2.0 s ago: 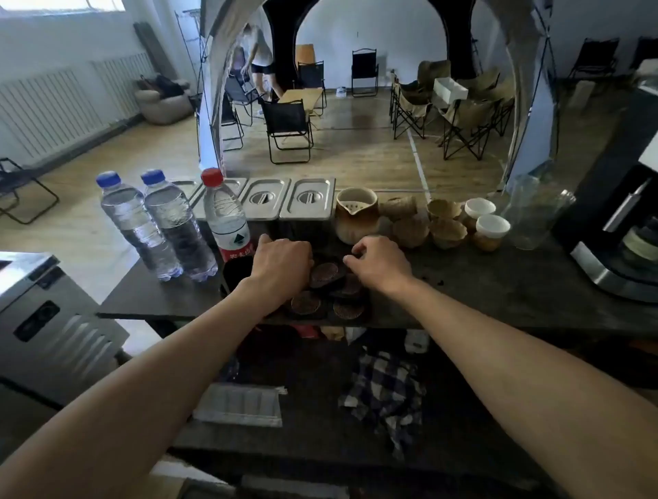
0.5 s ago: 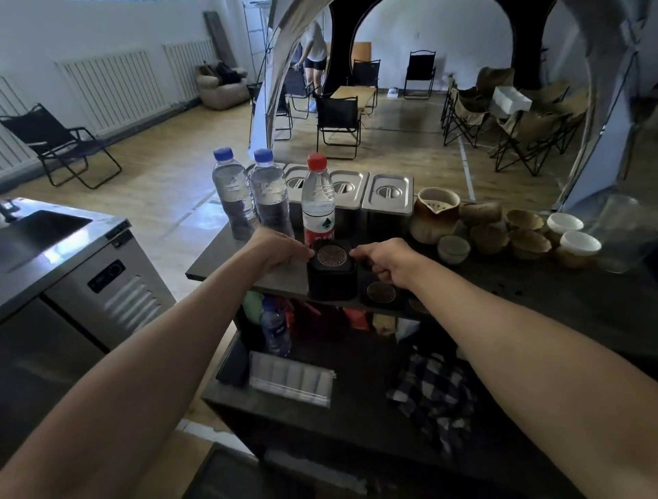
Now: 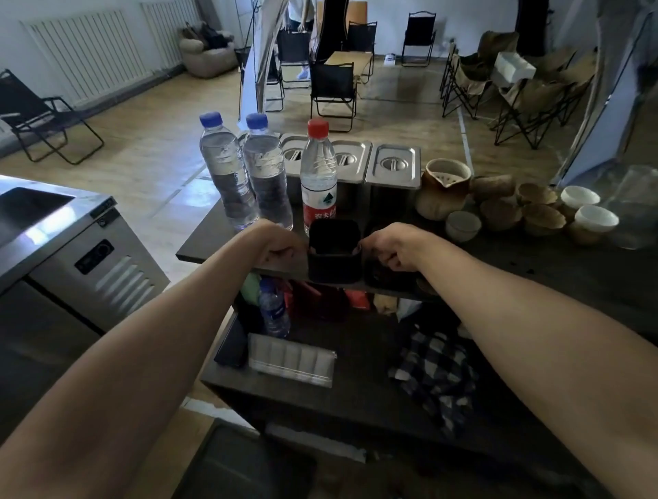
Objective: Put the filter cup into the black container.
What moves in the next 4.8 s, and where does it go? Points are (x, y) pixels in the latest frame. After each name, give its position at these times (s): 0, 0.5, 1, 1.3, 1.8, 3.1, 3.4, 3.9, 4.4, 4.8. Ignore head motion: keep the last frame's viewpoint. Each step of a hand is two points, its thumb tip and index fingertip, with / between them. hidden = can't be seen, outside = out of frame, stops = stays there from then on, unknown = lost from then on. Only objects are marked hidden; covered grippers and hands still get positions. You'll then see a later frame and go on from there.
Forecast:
black square filter cup with round mesh: (432, 260) (432, 260) (432, 260) (429, 258) (403, 219) (338, 250) hidden hidden hidden hidden
black square filter cup with round mesh: (431, 283) (431, 283) (431, 283) (431, 283) (431, 283) (431, 283) (431, 283) (435, 281) (393, 210) (332, 235)
left hand: (313, 256)/(291, 251) (334, 206)/(321, 208) (426, 246)/(417, 244) (414, 249)/(406, 243) (389, 211)/(378, 211) (315, 218)/(301, 214) (432, 241)/(416, 246) (429, 281)/(417, 280) (374, 199)/(366, 213) (313, 230)/(292, 232)
right hand: (356, 253)/(363, 251) (393, 225)/(400, 226) (470, 255)/(480, 264) (455, 261)/(460, 269) (427, 221)/(435, 225) (379, 238)/(388, 237) (444, 251)/(454, 258) (461, 280)/(467, 285) (418, 213)/(432, 212) (354, 236)/(360, 236)

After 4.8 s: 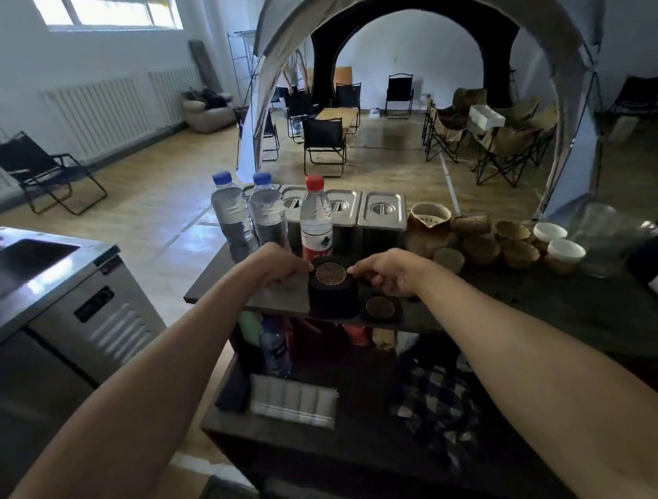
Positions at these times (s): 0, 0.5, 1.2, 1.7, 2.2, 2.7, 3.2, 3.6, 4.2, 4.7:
black square filter cup with round mesh: (330, 274) (333, 287) hidden hidden hidden hidden hidden hidden hidden hidden
black square filter cup with round mesh: (380, 307) (380, 307) (381, 307) (391, 296) (335, 253) (331, 280) (333, 284) hidden hidden hidden
black square filter cup with round mesh: (419, 282) (419, 282) (419, 282) (419, 282) (419, 282) (419, 282) (419, 282) (419, 282) (418, 268) (331, 256)
left hand: (312, 270)/(294, 272) (317, 281)/(297, 281) (362, 317)/(357, 314) (380, 296)/(375, 315) (316, 257)/(305, 264) (314, 279)/(294, 287) (319, 257)/(308, 259) (417, 260)/(405, 268) (408, 256)/(404, 251) (312, 256)/(305, 247)
right hand: (350, 274)/(355, 274) (354, 286)/(359, 286) (392, 300)/(405, 302) (406, 298)/(415, 296) (351, 255)/(366, 255) (350, 283)/(363, 280) (379, 265)/(382, 270) (444, 267)/(444, 271) (437, 267)/(440, 264) (351, 255)/(355, 252)

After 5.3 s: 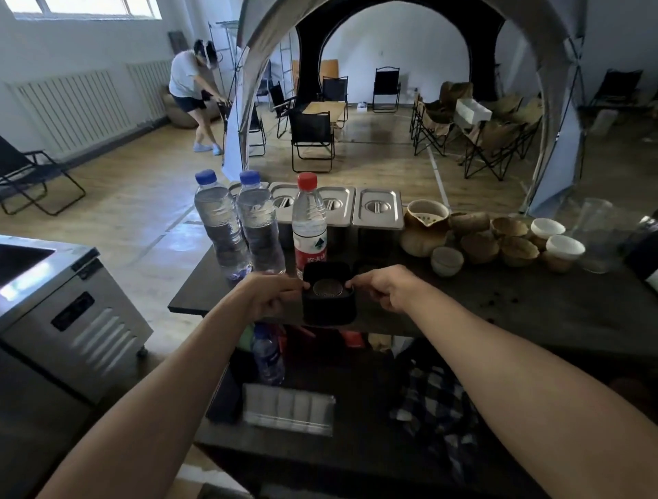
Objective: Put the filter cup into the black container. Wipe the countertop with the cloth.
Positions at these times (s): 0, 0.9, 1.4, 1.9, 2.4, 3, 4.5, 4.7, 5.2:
black square filter cup with round mesh: hidden (376, 273) (385, 259) (337, 254) (328, 281) (385, 268) stops
black square container: (329, 296) (329, 296) (329, 296) (329, 296) (329, 296) (329, 295) (384, 277) stops
left hand: (310, 288)/(295, 285) (364, 256)/(359, 256) (371, 249)/(369, 245) (315, 259)/(309, 251) (311, 281)/(296, 284) (323, 330)/(307, 275) (456, 407)/(455, 383) (450, 402)/(433, 382) (465, 393)/(447, 394)
right hand: (349, 289)/(359, 284) (398, 258)/(396, 261) (405, 260)/(406, 257) (358, 254)/(362, 249) (348, 280)/(347, 275) (346, 323)/(354, 267) (472, 384)/(473, 373) (480, 413)/(482, 414) (463, 398)/(466, 406)

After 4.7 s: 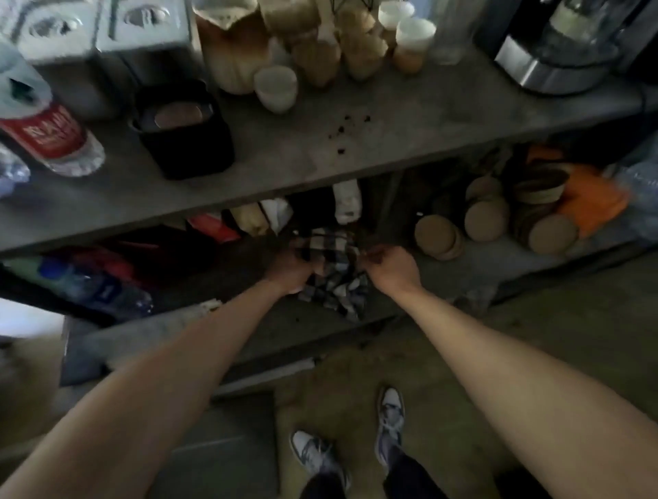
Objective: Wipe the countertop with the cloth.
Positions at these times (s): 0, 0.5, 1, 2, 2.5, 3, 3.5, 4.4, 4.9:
checkered cloth: (332, 272) (337, 268) (435, 209) (494, 98) (425, 106) (374, 132) (455, 118) (348, 162) (334, 216)
left hand: (329, 257)/(312, 244) (343, 242)/(330, 250) (449, 173)/(426, 163) (503, 113)/(453, 70) (427, 126)/(415, 72) (360, 158)/(346, 118) (429, 155)/(449, 98) (318, 203)/(318, 187) (300, 217)/(303, 203)
right hand: (357, 256)/(361, 256) (340, 248)/(348, 254) (453, 170)/(457, 146) (497, 51)/(492, 45) (402, 64)/(407, 57) (341, 80)/(347, 75) (446, 37)/(452, 19) (313, 103)/(304, 97) (282, 171)/(263, 159)

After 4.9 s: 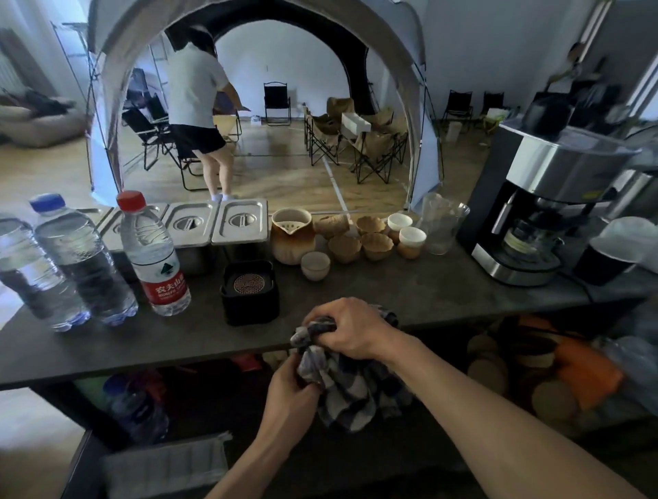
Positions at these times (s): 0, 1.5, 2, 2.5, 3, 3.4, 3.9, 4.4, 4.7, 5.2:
checkered cloth: (347, 372) (319, 350) (443, 305) (450, 302) (363, 319) (346, 335) (461, 307) (356, 323) (315, 351) (355, 408)
left hand: (323, 371)/(326, 360) (282, 348)/(277, 344) (422, 268)/(416, 242) (440, 296)/(435, 270) (354, 313)/(342, 292) (331, 327)/(320, 311) (446, 292)/(447, 278) (342, 320)/(342, 291) (296, 354)/(298, 326) (341, 404)/(343, 389)
right hand: (315, 337)/(302, 325) (303, 311)/(307, 296) (439, 254)/(443, 256) (477, 295)/(471, 275) (376, 306)/(377, 289) (364, 314)/(355, 294) (468, 286)/(467, 266) (357, 308)/(354, 283) (315, 345)/(309, 314) (370, 402)/(366, 376)

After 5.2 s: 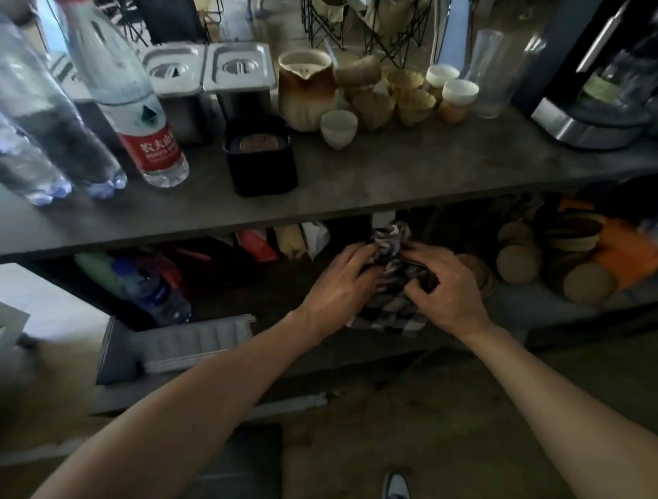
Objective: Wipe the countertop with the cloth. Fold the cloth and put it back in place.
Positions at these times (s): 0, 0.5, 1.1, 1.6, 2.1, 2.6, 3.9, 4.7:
checkered cloth: (391, 283) (342, 331) (308, 347) (369, 330) (328, 351) (315, 413) (346, 357) outside
left hand: (375, 279)/(375, 266) (333, 330)/(324, 306) (299, 370)/(288, 356) (353, 322)/(351, 293) (308, 351)/(303, 325) (279, 400)/(281, 379) (324, 390)/(335, 348) outside
right hand: (408, 276)/(403, 250) (359, 324)/(352, 301) (310, 379)/(300, 338) (371, 334)/(364, 303) (323, 348)/(319, 332) (302, 394)/(291, 378) (357, 374)/(352, 353) outside

